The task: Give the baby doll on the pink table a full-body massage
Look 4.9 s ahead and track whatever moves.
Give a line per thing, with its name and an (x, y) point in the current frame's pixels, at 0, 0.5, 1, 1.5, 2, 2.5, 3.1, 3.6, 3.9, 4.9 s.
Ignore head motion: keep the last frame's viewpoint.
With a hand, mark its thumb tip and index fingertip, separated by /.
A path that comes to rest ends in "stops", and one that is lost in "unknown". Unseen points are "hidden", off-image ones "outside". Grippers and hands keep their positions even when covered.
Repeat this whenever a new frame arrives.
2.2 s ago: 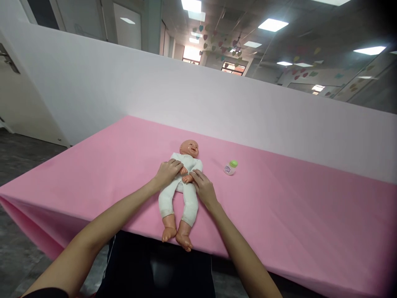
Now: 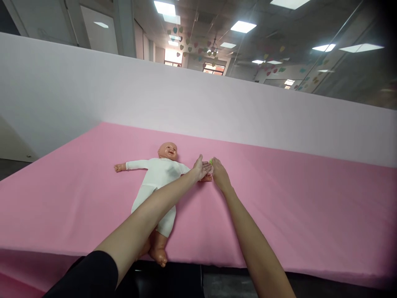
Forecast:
right hand: (213, 167)/(211, 158) (182, 155)/(185, 146) (178, 158)/(182, 146) (170, 166)/(173, 159) (186, 172)/(192, 168) (168, 169)/(172, 160) (180, 173)/(188, 168) (181, 166)/(186, 161) (165, 169)/(169, 162) (192, 177)/(195, 170)

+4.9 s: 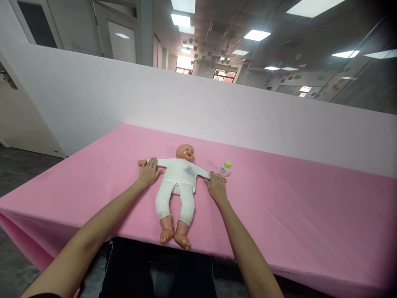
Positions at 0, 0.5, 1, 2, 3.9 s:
left hand: (161, 169)/(157, 160) (155, 166)/(149, 166) (150, 155)/(145, 152) unknown
right hand: (206, 179)/(209, 172) (217, 177)/(223, 180) (214, 171)/(217, 170) (197, 152)/(196, 155) (196, 154)/(198, 157)

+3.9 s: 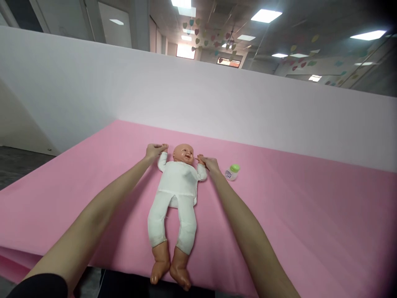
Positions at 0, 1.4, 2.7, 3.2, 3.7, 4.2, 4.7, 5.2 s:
left hand: (170, 146)/(166, 148) (170, 150)/(166, 152) (157, 173)/(160, 169) (166, 150)/(164, 154) (164, 148)/(162, 148) (154, 194)/(159, 191) (162, 162)/(162, 158) (167, 152)/(165, 155)

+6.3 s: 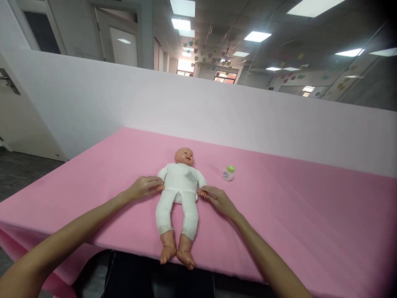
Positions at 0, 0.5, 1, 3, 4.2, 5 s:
left hand: (160, 187)/(163, 185) (145, 165)/(141, 167) (161, 162)/(157, 154) (187, 177)/(194, 171) (175, 175)/(172, 167) (183, 173)/(180, 165)
right hand: (205, 192)/(200, 193) (225, 181)/(227, 180) unknown

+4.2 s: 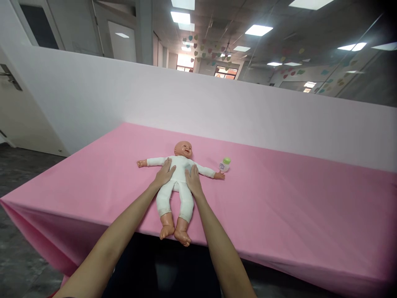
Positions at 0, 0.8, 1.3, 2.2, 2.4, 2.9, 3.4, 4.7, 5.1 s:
left hand: (175, 166)/(172, 159) (181, 164)/(179, 157) (177, 174)/(176, 165) (178, 164)/(173, 157) (175, 167)/(171, 160) (214, 169)/(212, 164) (209, 167)/(210, 167) (154, 222)/(159, 210) (144, 207)/(140, 196)
right hand: (186, 169)/(193, 165) (181, 166)/(185, 159) (185, 173)/(187, 165) (186, 165)/(191, 160) (188, 170)/(193, 165) (220, 166)/(216, 166) (216, 172)/(217, 175) (218, 165)/(218, 171) (219, 165)/(218, 173)

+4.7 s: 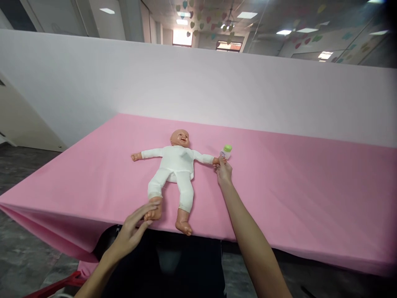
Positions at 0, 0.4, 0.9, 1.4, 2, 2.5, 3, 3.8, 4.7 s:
left hand: (151, 217)/(155, 205) (139, 203)/(135, 191) (130, 195)/(132, 189) (153, 165)/(160, 162) (149, 168)/(154, 172) (130, 201)/(137, 193) (159, 170)/(154, 176) (134, 187)/(142, 181) (168, 164)/(173, 164)
right hand: (219, 154)/(219, 160) (220, 154)/(219, 162) (221, 153)/(220, 161) (190, 147)/(190, 148) (197, 145)/(197, 145) (220, 152)/(222, 157) (180, 143)/(183, 146) (213, 146)/(217, 150) (179, 143)/(186, 151)

